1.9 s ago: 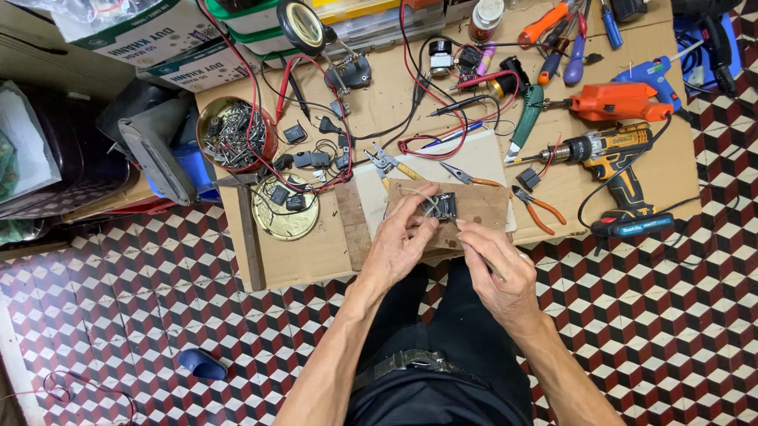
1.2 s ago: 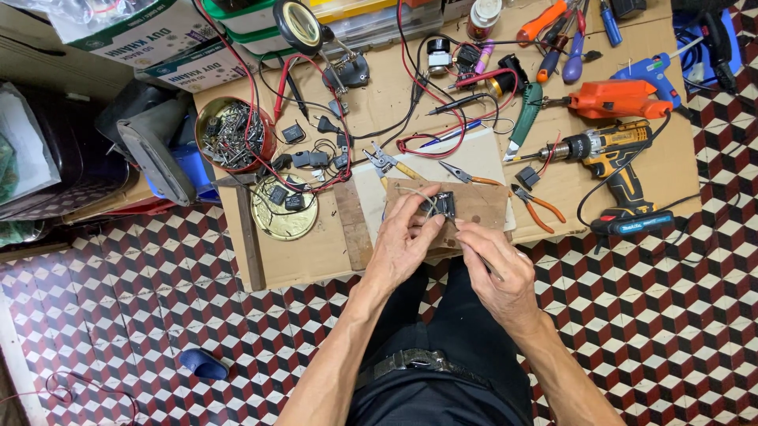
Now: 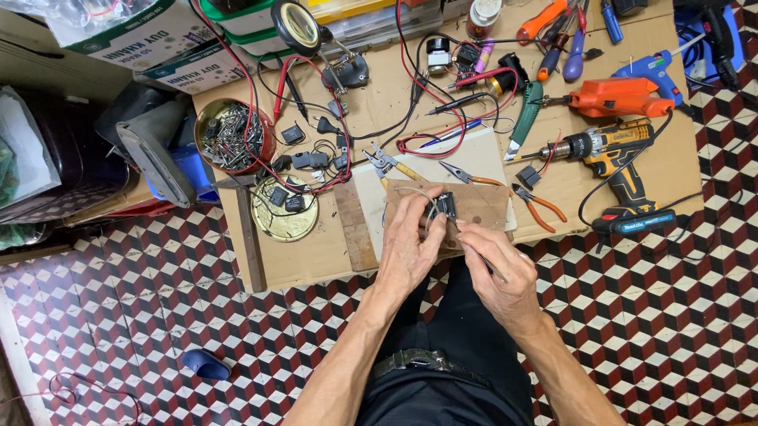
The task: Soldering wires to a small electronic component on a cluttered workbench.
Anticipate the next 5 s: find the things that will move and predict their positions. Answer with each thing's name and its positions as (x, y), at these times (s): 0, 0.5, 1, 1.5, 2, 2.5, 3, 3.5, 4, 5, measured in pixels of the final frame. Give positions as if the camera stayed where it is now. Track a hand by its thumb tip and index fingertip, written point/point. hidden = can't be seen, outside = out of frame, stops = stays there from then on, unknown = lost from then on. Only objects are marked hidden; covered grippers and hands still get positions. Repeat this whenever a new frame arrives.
metal tweezers: (486, 259) (487, 258) (500, 240) (529, 214) (508, 225) (489, 223) stops
left hand: (442, 220)/(439, 190) (442, 218)/(438, 192) (443, 219)/(436, 193) (442, 219)/(437, 193) (453, 223)/(437, 193) (449, 223)/(439, 190) (448, 221)/(436, 191) (425, 222)/(409, 191) (430, 226)/(430, 184) (432, 223)/(434, 188)
right hand: (464, 246)/(462, 233) (464, 246)/(464, 234) (481, 237)/(483, 225) (532, 204)/(508, 204) (491, 223)/(492, 212) (473, 227)/(471, 213) stops

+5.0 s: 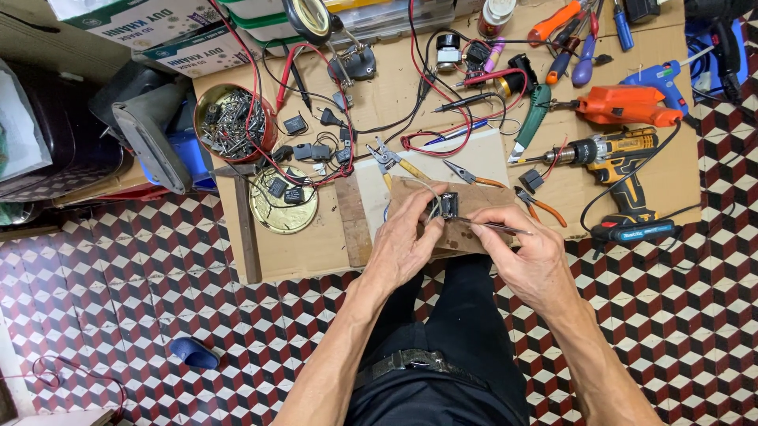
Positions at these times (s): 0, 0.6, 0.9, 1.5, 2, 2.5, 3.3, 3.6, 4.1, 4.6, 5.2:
metal tweezers: (493, 226) (493, 226) (493, 226) (493, 226) (494, 225) (498, 224) (509, 221) (486, 228) (472, 235) (471, 232) (470, 226)
right hand: (478, 231)/(476, 218) (478, 232)/(476, 217) (478, 230)/(477, 218) (478, 231)/(477, 219) (478, 231)/(477, 219) (479, 231)/(479, 219) (488, 225)/(486, 218) (472, 229)/(470, 216) (454, 230)/(458, 218) stops

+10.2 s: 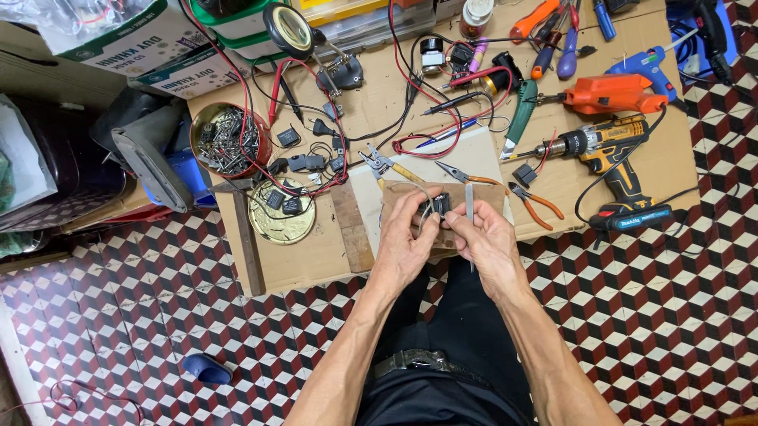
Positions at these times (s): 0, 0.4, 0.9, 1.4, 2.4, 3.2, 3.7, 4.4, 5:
metal tweezers: (470, 220) (470, 219) (541, 175) (499, 156) stops
orange soldering gun: (610, 95) (610, 95) (610, 95) (610, 95) outside (549, 289) stops
right hand: (451, 216)/(452, 214) (454, 216)/(455, 212) (550, 186)/(544, 181) (664, 159)/(684, 147) outside (502, 301)/(503, 297) (498, 296)/(499, 291) (498, 295)/(498, 286) (498, 296)/(497, 283)

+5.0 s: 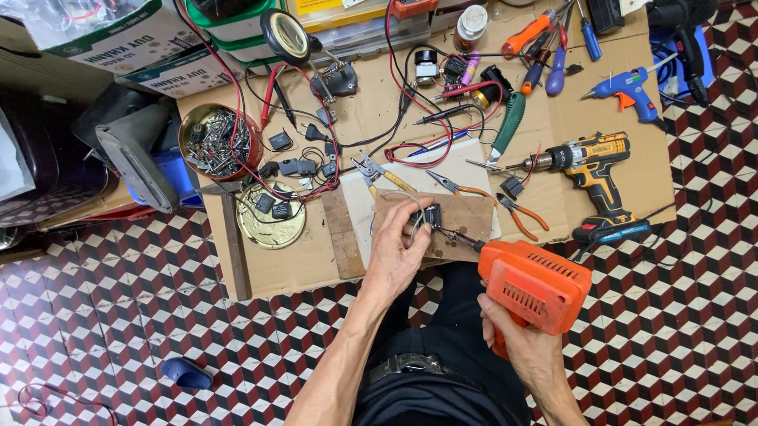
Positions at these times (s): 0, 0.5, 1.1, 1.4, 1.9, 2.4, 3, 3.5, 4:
right hand: (486, 297)/(485, 285) (484, 300)/(486, 311) (482, 305)/(486, 307) (482, 309)/(485, 307) (485, 299)/(487, 288) stops

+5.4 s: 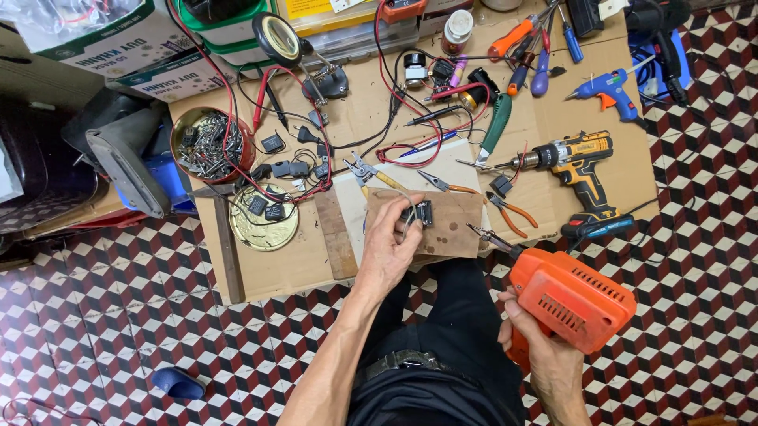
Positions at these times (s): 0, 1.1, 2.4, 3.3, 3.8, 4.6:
orange soldering gun: (568, 301) (583, 311) outside outside outside outside
brown board with black wired component: (423, 218) (421, 218) (427, 199) stops
small blue solder spool: hidden hidden (373, 202) (373, 202) (373, 202) (382, 215)
left hand: (420, 227)/(420, 199) (450, 232)/(408, 186) (352, 226)/(349, 210) (357, 215)/(344, 209) (298, 269)/(297, 264) (376, 219)/(377, 202)
right hand: (516, 303)/(514, 290) (520, 307)/(516, 296) outside outside outside outside

